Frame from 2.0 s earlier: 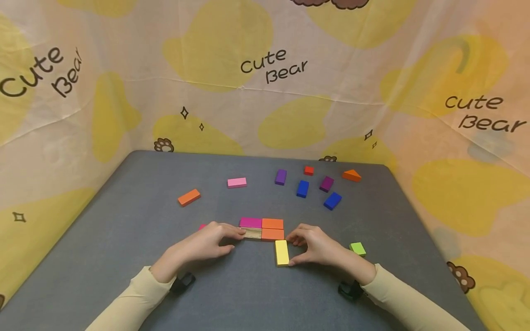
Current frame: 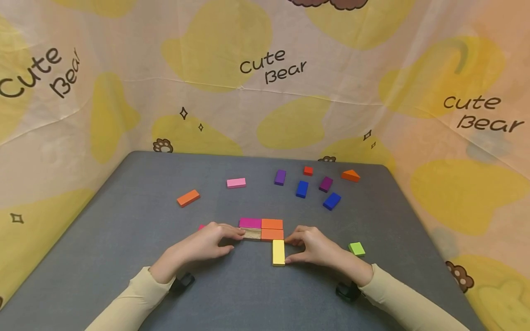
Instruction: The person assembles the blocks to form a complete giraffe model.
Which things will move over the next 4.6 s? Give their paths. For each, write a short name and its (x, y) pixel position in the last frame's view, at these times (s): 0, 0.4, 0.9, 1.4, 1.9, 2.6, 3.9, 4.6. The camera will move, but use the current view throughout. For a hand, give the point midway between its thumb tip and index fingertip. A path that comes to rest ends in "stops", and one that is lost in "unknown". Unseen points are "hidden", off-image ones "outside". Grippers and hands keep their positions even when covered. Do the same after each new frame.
light pink rectangular block: (236, 183) (236, 183) (236, 183) (236, 183) (236, 182) (237, 183) (238, 190) (239, 230)
left hand: (235, 243) (235, 244) (235, 244) (229, 205) (227, 181) (231, 183) (234, 192) (235, 232)
right hand: (282, 253) (274, 238) stops

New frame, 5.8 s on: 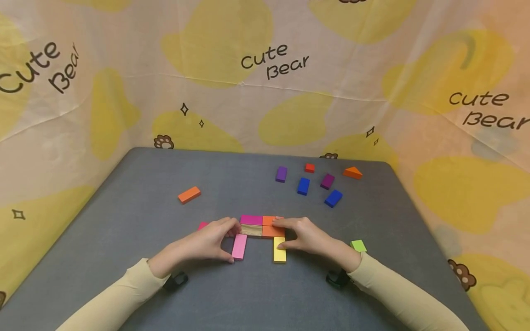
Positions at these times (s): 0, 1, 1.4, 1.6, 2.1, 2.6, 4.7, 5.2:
small hot pink square block: (202, 225) (202, 225) (202, 225) (202, 225) (203, 227) (203, 228) (235, 266) (235, 267)
left hand: (235, 248) (234, 249) (233, 251) (233, 252) (225, 241) (199, 228) (226, 268) (225, 266)

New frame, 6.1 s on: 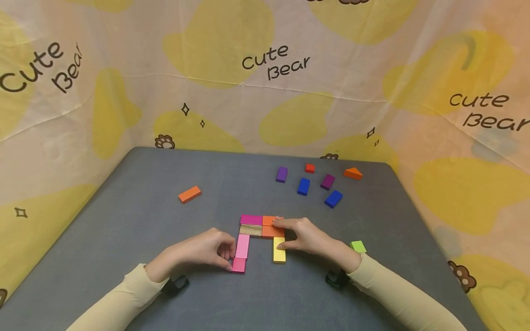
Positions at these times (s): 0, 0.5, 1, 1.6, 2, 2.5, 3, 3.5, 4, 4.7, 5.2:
small lime green square block: (359, 246) (359, 246) (359, 246) (359, 246) (359, 246) (359, 246) (359, 246) (357, 247) (343, 244) (299, 255) (286, 265)
left hand: (228, 265) (228, 265) (225, 255) (244, 233) stops

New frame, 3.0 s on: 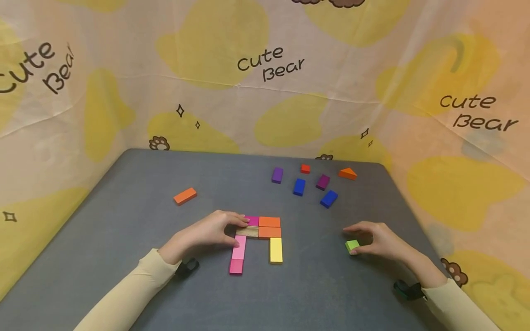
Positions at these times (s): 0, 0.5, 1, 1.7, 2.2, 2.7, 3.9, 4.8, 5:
small lime green square block: (353, 246) (353, 246) (339, 243) (296, 255) (283, 265) (280, 268) stops
right hand: (345, 242) (352, 247) (338, 246) (296, 259) (282, 269) stops

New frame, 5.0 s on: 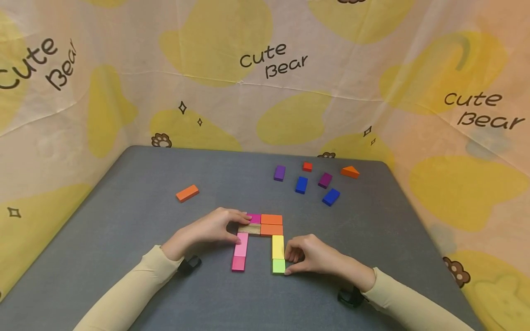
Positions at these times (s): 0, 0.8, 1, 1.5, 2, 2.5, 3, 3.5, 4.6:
blue rectangular block: (331, 197) (331, 197) (332, 196) (331, 197) (331, 197) (323, 200) (305, 210) (295, 218) (291, 224)
right hand: (283, 268) (321, 203) (331, 195) (331, 197) (330, 198) (320, 202) (303, 212) (293, 219) (289, 226)

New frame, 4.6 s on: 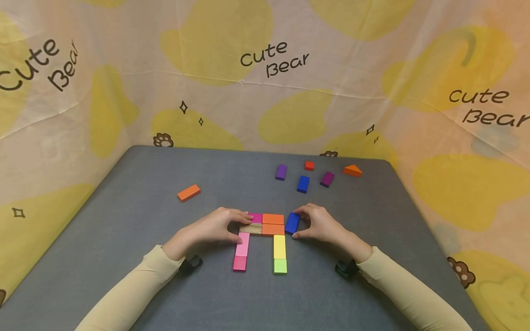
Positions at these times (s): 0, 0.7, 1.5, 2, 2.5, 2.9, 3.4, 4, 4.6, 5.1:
blue rectangular block: (304, 184) (304, 184) (303, 184) (303, 184) (303, 186) (305, 190) (303, 198) (298, 204) stops
right hand: (290, 225) (295, 208) (302, 183) (301, 184) (301, 185) (302, 190) (300, 198) (296, 205) stops

